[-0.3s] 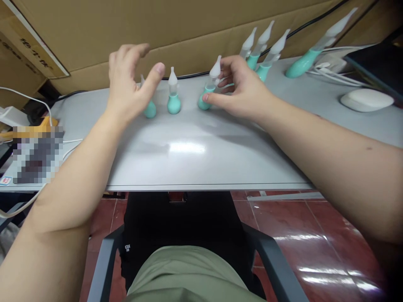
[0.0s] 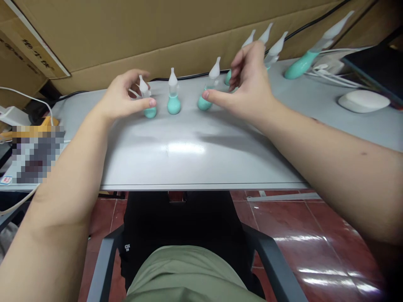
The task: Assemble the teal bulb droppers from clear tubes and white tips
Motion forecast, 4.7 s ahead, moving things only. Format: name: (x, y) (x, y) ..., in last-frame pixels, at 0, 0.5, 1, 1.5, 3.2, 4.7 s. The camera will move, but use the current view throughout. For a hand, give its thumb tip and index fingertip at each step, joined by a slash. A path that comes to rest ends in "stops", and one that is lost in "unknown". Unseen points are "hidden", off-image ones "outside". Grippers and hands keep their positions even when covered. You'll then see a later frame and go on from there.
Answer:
teal rubber bulb: (150, 111) (151, 110) (161, 121) (178, 125) hidden (156, 109)
clear plastic tube: (147, 96) (148, 96) (162, 105) (187, 115) (198, 113) (179, 111)
white dropper tip: (144, 85) (147, 84) (162, 90) (196, 106) (207, 95) (183, 102)
left hand: (158, 104)/(150, 81) (157, 105)/(153, 104) (175, 117)/(164, 114) (185, 134)/(182, 128) unknown
right hand: (195, 97)/(225, 67) (189, 125)/(220, 122) (188, 128)/(189, 113) (181, 124)/(184, 114) (191, 110)/(198, 110) (169, 119)/(176, 107)

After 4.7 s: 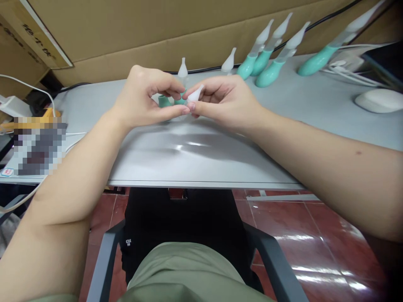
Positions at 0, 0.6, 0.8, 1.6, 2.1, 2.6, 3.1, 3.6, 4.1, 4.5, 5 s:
clear plastic tube: (188, 105) (188, 107) (185, 114) (169, 119) (169, 118) (174, 111) (175, 109) (175, 107) (176, 112) stops
white dropper tip: (195, 95) (198, 98) (195, 105) (173, 149) stops
small clear valve plug: hidden hidden hidden (173, 116) (174, 119) (180, 109) (182, 109) (181, 107) (183, 111) stops
left hand: (192, 114)/(181, 103) (200, 120)/(196, 99) (197, 130)/(193, 110) (170, 133)/(171, 121) (176, 131)/(168, 118) (183, 127)/(169, 109) (192, 130)/(172, 106) (191, 131)/(170, 104) (190, 132)/(172, 108) (188, 134)/(174, 109) (188, 134)/(171, 111)
right hand: (179, 113)/(185, 100) (182, 106)/(187, 103) (186, 108)/(184, 109) (175, 147)/(173, 151) (171, 137)/(184, 134) (176, 113)/(184, 116) (169, 109)/(186, 114) (170, 112)/(188, 112) (177, 113)/(188, 115) (182, 113)/(189, 116) (168, 116)/(186, 112)

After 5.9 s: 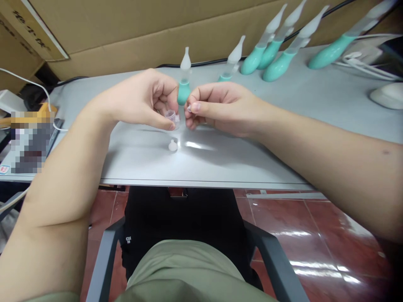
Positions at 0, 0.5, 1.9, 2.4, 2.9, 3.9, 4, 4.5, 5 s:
clear plastic tube: (171, 117) (167, 121) (166, 124) stops
white dropper tip: (173, 146) (173, 146) (193, 91) (187, 90) (187, 90) (187, 94) (187, 91) (186, 95) (187, 83)
small clear valve plug: (190, 108) (183, 126) (184, 132) stops
left hand: (172, 127)/(168, 118) (159, 127)/(165, 123) (199, 103)/(182, 102) (193, 103)/(193, 99) (198, 105)/(192, 104) (201, 101)/(182, 102) (193, 100)/(182, 101) (206, 100)/(181, 102) (201, 96)/(179, 99)
right hand: (178, 113)/(192, 115) (186, 129)/(184, 126) (183, 103)/(198, 84) (177, 94)/(194, 87) (174, 96)/(192, 89) (176, 103)/(191, 88) (178, 100)/(190, 88) (171, 103)/(193, 99) (176, 90)/(188, 85)

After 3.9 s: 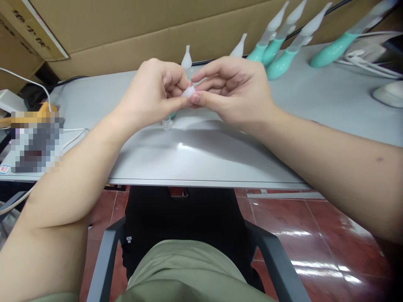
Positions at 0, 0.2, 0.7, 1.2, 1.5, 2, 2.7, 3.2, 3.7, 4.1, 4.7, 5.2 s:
white dropper tip: (188, 92) (188, 89) (187, 93) (187, 82) (189, 83) (188, 86) (189, 91) (191, 94) (169, 132) (166, 139) stops
tiny clear tip insert: hidden hidden hidden hidden hidden hidden hidden (195, 90) (182, 136) (182, 138) stops
left hand: (201, 99)/(183, 101) (194, 99)/(183, 100) (207, 99)/(182, 101) (202, 94)/(180, 97) (205, 95)/(179, 96) (210, 96)/(183, 97) (193, 97)/(185, 100) (185, 101)/(189, 116) (156, 131)/(160, 135) (153, 138)/(161, 142) (184, 117)/(167, 121) (170, 77)/(172, 50)
right hand: (176, 102)/(192, 87) (179, 99)/(190, 87) (172, 101)/(194, 97) (177, 89)/(188, 84) (183, 86)/(187, 90) (172, 93)/(197, 92) (178, 93)/(202, 90) (181, 104)/(201, 91) (185, 138)/(184, 139) (186, 139)/(184, 142) (188, 97)/(196, 86) (179, 97)/(171, 80)

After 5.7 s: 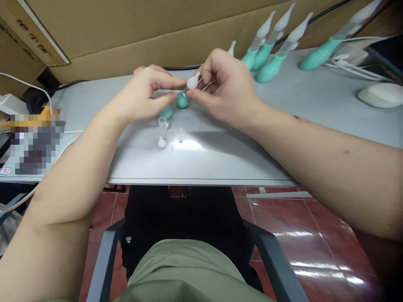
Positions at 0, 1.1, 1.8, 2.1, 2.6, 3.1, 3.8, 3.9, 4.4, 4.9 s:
teal rubber bulb: (183, 100) (189, 88) (190, 92) (195, 101) (192, 104) (192, 114) stops
clear plastic tube: (188, 90) (204, 78) (223, 61) (218, 71) (217, 73) (208, 87) (201, 98) (202, 100) (190, 107) (190, 100)
white dropper tip: (193, 81) (224, 55) (255, 26) (236, 49) (236, 51) (223, 69) (210, 91) (210, 91) (200, 135) (197, 139)
left hand: (178, 98)/(192, 95) (194, 93)/(207, 106) (196, 98)/(204, 95) (192, 104)/(200, 98) (190, 108)/(194, 97) (218, 98)/(204, 97) (208, 106)/(192, 113) (205, 109)/(193, 114) (197, 119)/(190, 112) (205, 114)/(190, 108)
right hand: (177, 96)/(210, 81) (189, 67)/(210, 72) (215, 36)/(239, 41) (207, 57)/(225, 68) (199, 67)/(224, 68) (209, 85)/(209, 83) (207, 93)/(210, 95) (202, 95)/(211, 93) (196, 140)/(200, 133) (191, 110)/(206, 109)

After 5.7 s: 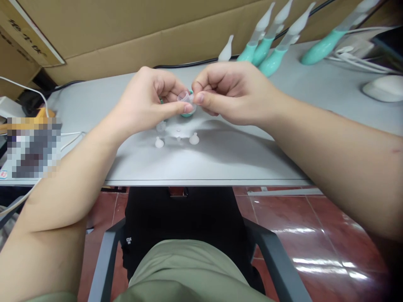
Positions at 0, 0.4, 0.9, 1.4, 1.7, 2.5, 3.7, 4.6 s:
clear plastic tube: (186, 100) (188, 104) (187, 106) (190, 108) (188, 107) (192, 124) hidden (192, 125)
white dropper tip: (194, 138) (194, 138) (194, 138) (194, 138) (194, 138) (194, 138) (195, 136) (191, 81)
small clear valve plug: (193, 99) (195, 102) (195, 105) (200, 106) (213, 94) (202, 125) hidden hidden
left hand: (205, 111)/(186, 105) (192, 114)/(184, 108) (193, 113)/(182, 110) (190, 115)/(188, 110) (189, 115)/(191, 112) (182, 121)/(182, 128) (187, 131)/(183, 139) (208, 90)/(186, 88)
right hand: (179, 105)/(199, 102) (182, 105)/(199, 106) (189, 106)/(199, 108) (189, 110)/(204, 109) (191, 100)/(214, 98) (204, 128)/(204, 123) (215, 95)/(214, 98) (180, 92)/(196, 82)

